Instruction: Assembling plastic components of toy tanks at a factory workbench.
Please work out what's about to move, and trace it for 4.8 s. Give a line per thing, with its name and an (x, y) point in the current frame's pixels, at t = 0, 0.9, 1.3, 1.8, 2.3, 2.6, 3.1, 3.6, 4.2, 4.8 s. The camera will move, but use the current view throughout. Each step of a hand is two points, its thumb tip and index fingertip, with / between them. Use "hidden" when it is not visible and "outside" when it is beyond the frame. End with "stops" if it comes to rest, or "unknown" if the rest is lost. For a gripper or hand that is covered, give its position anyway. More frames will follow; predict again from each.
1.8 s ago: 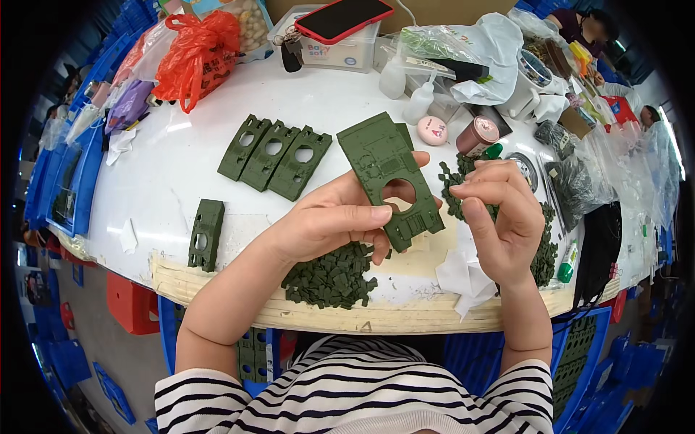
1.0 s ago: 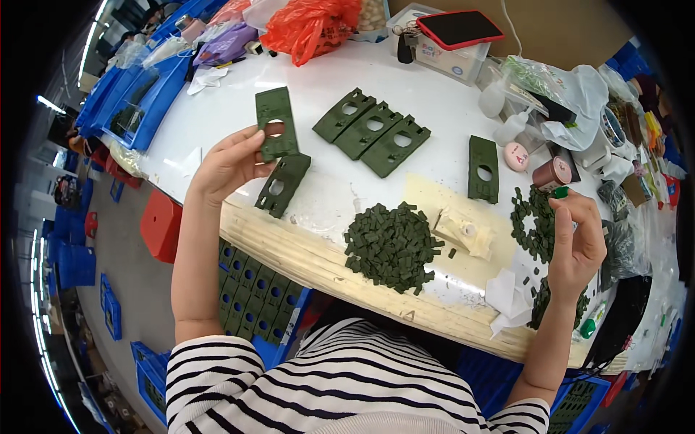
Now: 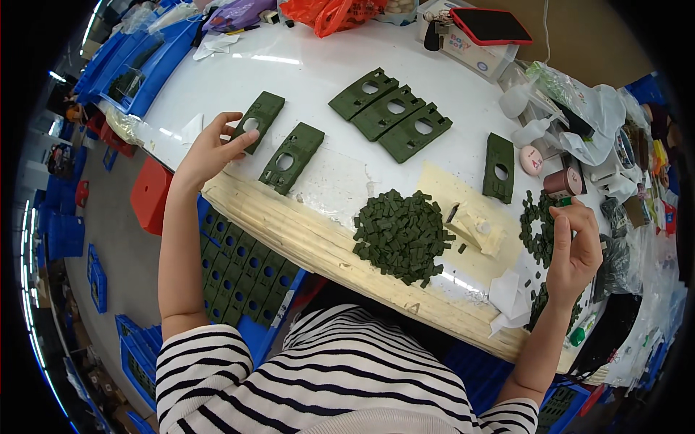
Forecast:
green toy tank hull: (291, 157) (291, 157) (299, 124) (525, 183) (511, 216) (510, 221) (509, 228) (508, 234) (507, 237) (511, 232)
small green plastic hatch cover: hidden hidden hidden (580, 207) (574, 223) (566, 231) (544, 234) (537, 227) (535, 227) hidden
left hand: (255, 132)/(241, 119) (281, 181)/(254, 138) (290, 155)/(264, 106) (493, 198)/(529, 152) (484, 233)/(518, 186) (485, 238)/(520, 192) (482, 241)/(518, 200) (483, 246)/(521, 209) (481, 246)/(522, 217) (484, 242)/(522, 203)
right hand: (559, 217)/(555, 215) (573, 219)/(577, 216) (549, 220)/(556, 216) (583, 215)/(586, 203) (575, 232)/(582, 221) (567, 235)/(575, 226) (541, 243)/(551, 234) (537, 238)/(541, 233) (537, 236)/(544, 237) (569, 233)/(576, 237)

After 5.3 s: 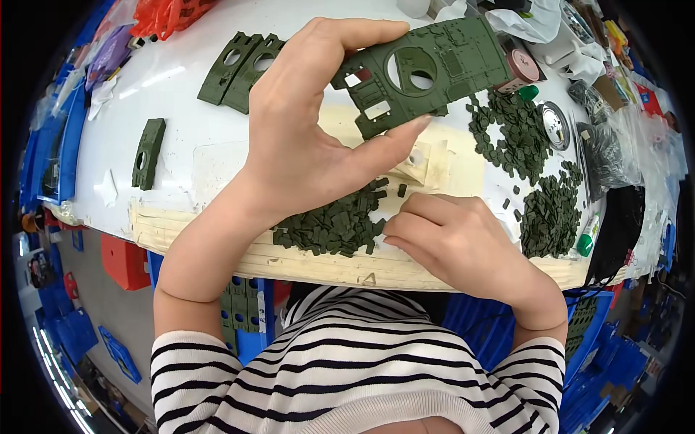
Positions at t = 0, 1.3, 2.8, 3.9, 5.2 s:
green toy tank hull: (424, 72) (450, 101) (445, 171) (448, 175) (350, 255)
small green plastic grille piece: (383, 237) (539, 124) (429, 162) (438, 162) hidden
left hand: (400, 108)/(392, 38) (418, 149)/(413, 54) (428, 197)/(461, 109) (428, 202)/(465, 109) (389, 192)/(447, 146)
right hand: (407, 243)/(405, 232) (542, 136)/(544, 103) (445, 169)/(458, 163) (454, 168)/(476, 159) (433, 264)/(413, 152)

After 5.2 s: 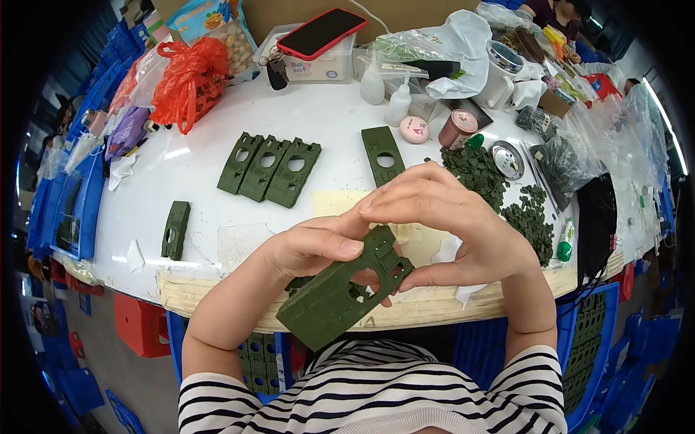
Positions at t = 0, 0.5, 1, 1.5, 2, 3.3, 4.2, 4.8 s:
green toy tank hull: (345, 289) (379, 200) (371, 200) (372, 198) (354, 175) (364, 191) (365, 192) (361, 184)
tiny green plastic panel piece: hidden hidden (475, 239) (471, 243) (438, 173) (410, 212) (409, 214) hidden
left hand: (359, 241)/(406, 207) (399, 247)/(387, 151) (394, 234)/(389, 164) (399, 234)/(391, 164) (380, 207)/(378, 143) (388, 220)/(390, 161) (385, 223)/(390, 162) (382, 216)/(387, 155)
right hand: (406, 290)/(370, 216) (425, 237)/(433, 173) (481, 245)/(486, 237) (475, 252)/(475, 242) (452, 182)/(441, 169) (417, 219)/(421, 212) (417, 219)/(425, 211) (417, 221)/(413, 200)

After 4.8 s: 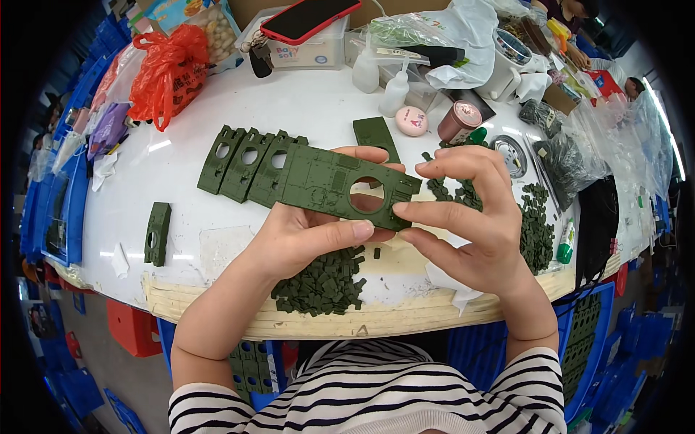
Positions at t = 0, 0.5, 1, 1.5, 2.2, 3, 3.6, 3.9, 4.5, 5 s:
green toy tank hull: (350, 189) (349, 188) (349, 189) (338, 176) (348, 181) (329, 189) (184, 246) (184, 241) (177, 247) (177, 247)
left hand: (374, 227)/(380, 153) (375, 226)/(376, 147) (374, 229)/(379, 147) (345, 218)/(360, 131) (363, 221)/(362, 137) (343, 216)/(358, 169) (183, 248)/(183, 243) (183, 244)/(166, 234) (183, 260)/(155, 226) unknown
right hand: (413, 230)/(410, 209) (413, 230)/(405, 209) (407, 246)/(405, 217) (422, 234)/(421, 210) (402, 235)/(398, 217) (456, 183)/(461, 183) (451, 175)/(455, 180) (449, 178)/(455, 182) (444, 174)/(450, 181) (452, 168)/(459, 178)

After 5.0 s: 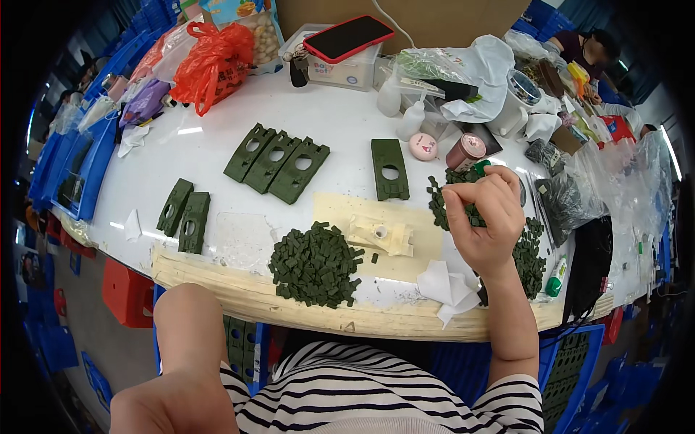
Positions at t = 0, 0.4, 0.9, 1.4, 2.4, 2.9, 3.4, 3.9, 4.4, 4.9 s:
green toy tank hull: (299, 170) (299, 170) (299, 170) (299, 170) (400, 178) (394, 200) (381, 198) (398, 233) (397, 252) (400, 256)
small green plastic hatch cover: hidden hidden hidden hidden (473, 173) (455, 202) (454, 198) (452, 206) (423, 232) (418, 238)
right hand: (449, 189)/(454, 197) (450, 187)/(456, 195) (451, 186)/(457, 194) (490, 186)/(497, 185) (479, 181)/(479, 174) (461, 204)/(456, 197) (459, 206)/(457, 198) (454, 210)/(453, 199) (432, 242)/(436, 233) (426, 246)/(433, 239)

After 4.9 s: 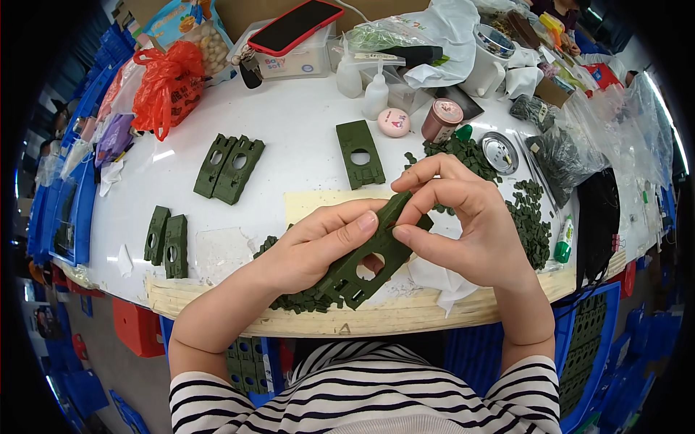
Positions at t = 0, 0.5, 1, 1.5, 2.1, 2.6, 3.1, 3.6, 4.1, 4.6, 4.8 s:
green toy tank hull: (376, 252) (375, 253) (376, 254) (370, 240) (375, 238) (353, 189) (327, 159) (330, 162) (348, 176) (344, 169) (344, 170)
small green plastic grille piece: hidden hidden hidden hidden hidden hidden (340, 282) (371, 240) (408, 193) (401, 201) (400, 201)
left hand: (373, 210)/(402, 209) (374, 213)/(403, 212) (379, 217)/(405, 215) (364, 197)/(396, 195) (372, 208)/(404, 196) (320, 149)/(366, 137) (284, 127)/(341, 118) (282, 136)/(348, 127) (312, 156)/(351, 125) (303, 146)/(351, 128) (304, 146)/(349, 127)
right hand: (404, 235)/(412, 225) (404, 233)/(413, 226) (407, 238)/(420, 229) (414, 215)/(418, 203) (410, 214)/(418, 206) (414, 213)/(424, 203) (366, 288)/(359, 278) (379, 250)/(374, 235) (414, 196)/(408, 189) (411, 206)/(406, 202) (408, 205)/(405, 203)

